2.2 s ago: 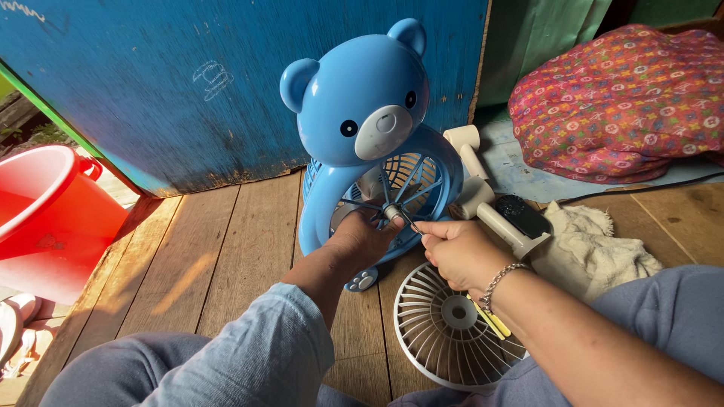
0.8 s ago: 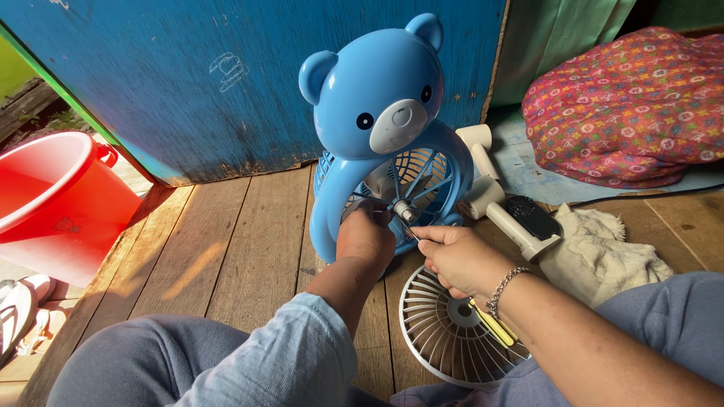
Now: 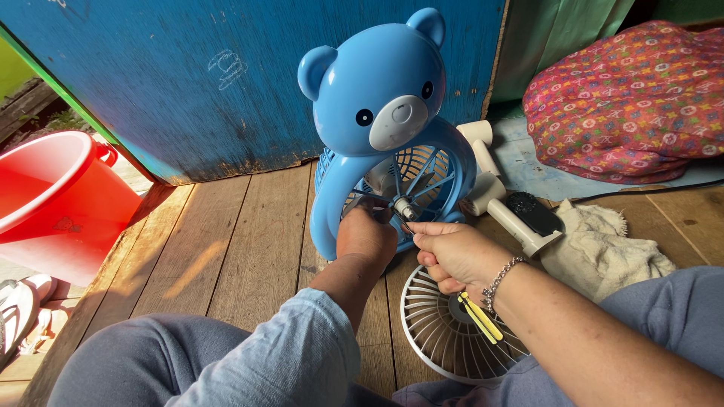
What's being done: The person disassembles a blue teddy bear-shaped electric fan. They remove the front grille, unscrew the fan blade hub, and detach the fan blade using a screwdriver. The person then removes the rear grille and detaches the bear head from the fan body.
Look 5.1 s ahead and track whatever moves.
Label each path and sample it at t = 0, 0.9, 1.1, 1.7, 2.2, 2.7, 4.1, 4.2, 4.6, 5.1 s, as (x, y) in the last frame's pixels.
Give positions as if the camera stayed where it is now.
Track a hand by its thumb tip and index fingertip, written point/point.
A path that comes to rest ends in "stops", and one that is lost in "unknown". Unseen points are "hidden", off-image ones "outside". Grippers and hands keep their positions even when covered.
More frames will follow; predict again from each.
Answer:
yellow-handled screwdriver: (449, 282) (445, 256) (444, 258) (450, 283) (441, 254) (451, 285) (458, 276) (458, 276) (460, 276) (460, 271)
left hand: (382, 227)/(385, 207) (387, 212)/(387, 207) (387, 211)/(386, 207) (391, 220)/(387, 207) (394, 208)/(389, 206) (397, 204)/(392, 207) (392, 208)/(394, 204) stops
right hand: (418, 238)/(403, 230) (428, 236)/(418, 223) (424, 235)/(418, 223) (419, 232)/(423, 241) (424, 227)/(423, 228) (433, 242)/(414, 241) (452, 262)/(432, 249) stops

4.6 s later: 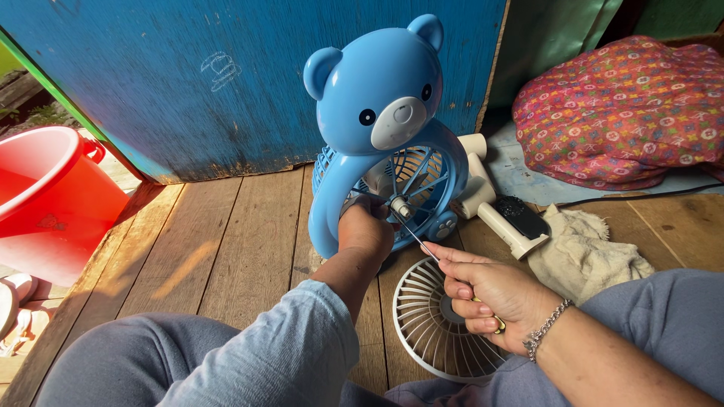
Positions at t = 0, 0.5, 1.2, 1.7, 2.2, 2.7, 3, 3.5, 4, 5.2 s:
yellow-handled screwdriver: (451, 276) (451, 271) (451, 266) (450, 264) (454, 257) (445, 275) (452, 271) (444, 267) (446, 273) (444, 265)
left hand: (385, 209)/(388, 206) (383, 209)/(387, 204) (383, 214)/(383, 201) (383, 214)/(384, 200) (382, 209)/(383, 203) (401, 204)/(394, 208) (394, 207)/(388, 208) (386, 207)/(389, 203) (392, 225)/(386, 203) (388, 210)/(389, 202)
right hand: (445, 261)/(425, 248) (444, 260)/(427, 248) (439, 254)/(435, 263) (448, 259)/(430, 261) (450, 254)/(451, 253) (437, 266)/(428, 260) (444, 257)/(419, 249) (432, 255)/(423, 241) (446, 261)/(435, 274) (433, 261)/(436, 268)

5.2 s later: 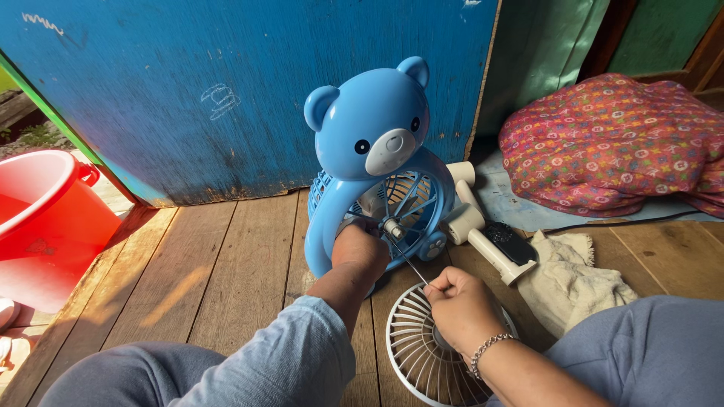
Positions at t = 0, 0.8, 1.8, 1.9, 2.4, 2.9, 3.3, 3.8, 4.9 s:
yellow-handled screwdriver: (434, 293) (436, 294) (433, 301) (439, 289) (426, 313) (440, 279) (432, 303) (430, 308) (445, 279)
left hand: (379, 238)/(380, 230) (394, 225)/(387, 230) (394, 249)/(381, 230) (392, 247)/(380, 230) (390, 252)/(379, 229) (386, 242)/(381, 227) (397, 235)/(386, 228) (399, 238)/(389, 230) (394, 230)/(386, 223)
right hand: (424, 288)/(427, 295) (432, 281)/(426, 285) (424, 287)/(420, 300) (435, 281)/(439, 288) (420, 292)/(421, 298) (438, 277)/(433, 267) (424, 289)/(415, 292) (426, 287)/(413, 288) (436, 276)/(423, 253)

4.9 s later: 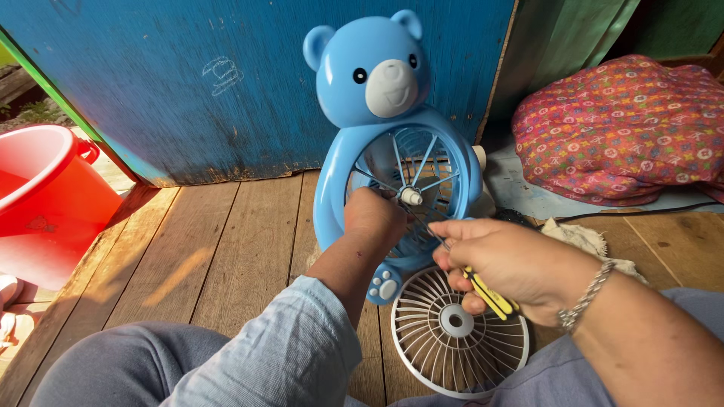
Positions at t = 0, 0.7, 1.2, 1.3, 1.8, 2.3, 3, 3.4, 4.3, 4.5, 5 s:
blue teddy bear fan: (393, 149) (397, 162) (390, 148) (391, 146) (405, 146) (405, 147) (411, 144) (406, 148) (418, 142) (407, 145) (427, 149)
yellow-handled screwdriver: (458, 261) (474, 262) (454, 272) (459, 270) (464, 247) (474, 266) (473, 252) (490, 253) (480, 251) (492, 262) (495, 282)
left hand: (404, 210)/(396, 203) (411, 216)/(398, 205) (401, 209)/(391, 204) (401, 209)/(391, 203) (413, 211)/(402, 201) (413, 215)/(402, 204) (420, 212)/(410, 203) (413, 213)/(405, 206) (420, 212)/(415, 200) (416, 209)/(410, 202) (424, 219)/(420, 208)
right hand: (449, 258)/(435, 234) (458, 256)/(440, 231) (439, 256)/(424, 237) (445, 248)/(428, 234) (467, 258)/(446, 228) (462, 248)/(438, 248) (484, 258)/(468, 248) (481, 240)/(457, 244) (480, 250)/(463, 233) (483, 247)/(461, 253) (471, 249)/(453, 251)

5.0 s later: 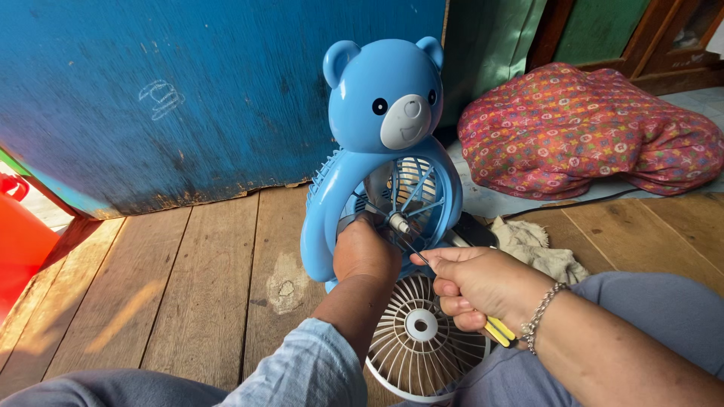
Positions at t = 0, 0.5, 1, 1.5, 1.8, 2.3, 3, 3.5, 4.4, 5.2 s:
blue teddy bear fan: (382, 165) (387, 164) (371, 164) (334, 179) (323, 186) (307, 197) (299, 183) (298, 167) (310, 171) (299, 197)
yellow-handled screwdriver: (456, 288) (448, 271) (450, 282) (497, 215) (442, 254) (395, 297) (444, 253) (428, 271) (397, 203) (425, 236)
left hand: (385, 233)/(381, 223) (387, 231)/(384, 220) (377, 231)/(370, 217) (334, 247)/(337, 235) (319, 248)/(323, 242) (362, 172)/(339, 178) (280, 198)/(292, 199) (263, 174)/(262, 191) (280, 190)/(278, 206) (240, 180)/(274, 203)
right hand: (431, 259)/(415, 263) (437, 260)/(425, 247) (430, 264)/(414, 252) (451, 218)/(453, 212) (397, 259)/(416, 239) (338, 299)/(362, 280) (437, 249)/(429, 244) (418, 268)/(414, 264) (360, 208)/(371, 212) (413, 229)/(405, 221)

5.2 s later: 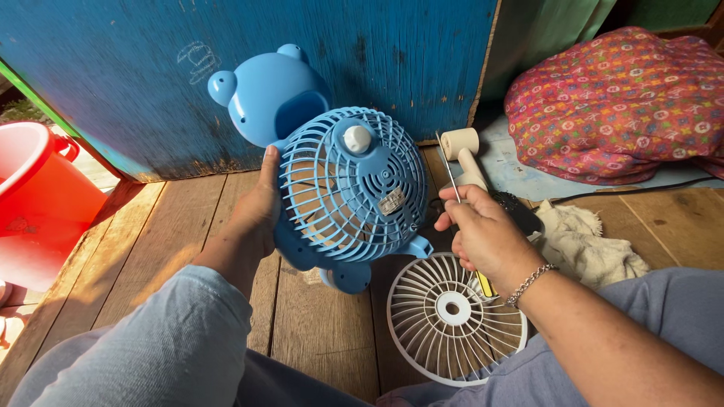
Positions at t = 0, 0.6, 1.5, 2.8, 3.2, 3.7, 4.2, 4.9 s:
blue teddy bear fan: (330, 167) (332, 170) (323, 175) (350, 140) (354, 148) (354, 140) (352, 139) (358, 148)
yellow-handled screwdriver: (464, 215) (461, 228) (453, 235) (455, 229) (462, 237) (437, 202) (428, 200) (424, 227)
left hand: (270, 148)/(305, 173) (269, 151)/(307, 174) (245, 169)/(302, 172) (353, 185)/(365, 185) (409, 203)/(398, 188) (414, 188)/(379, 177) (401, 179)/(363, 176) (317, 183)/(332, 200)
right hand: (451, 207)/(442, 198) (433, 237)/(434, 214) (426, 232)/(435, 209) (433, 221)/(433, 205) (420, 235)/(426, 217) (390, 218)/(406, 210) (385, 225)/(398, 204) (372, 249)/(396, 228)

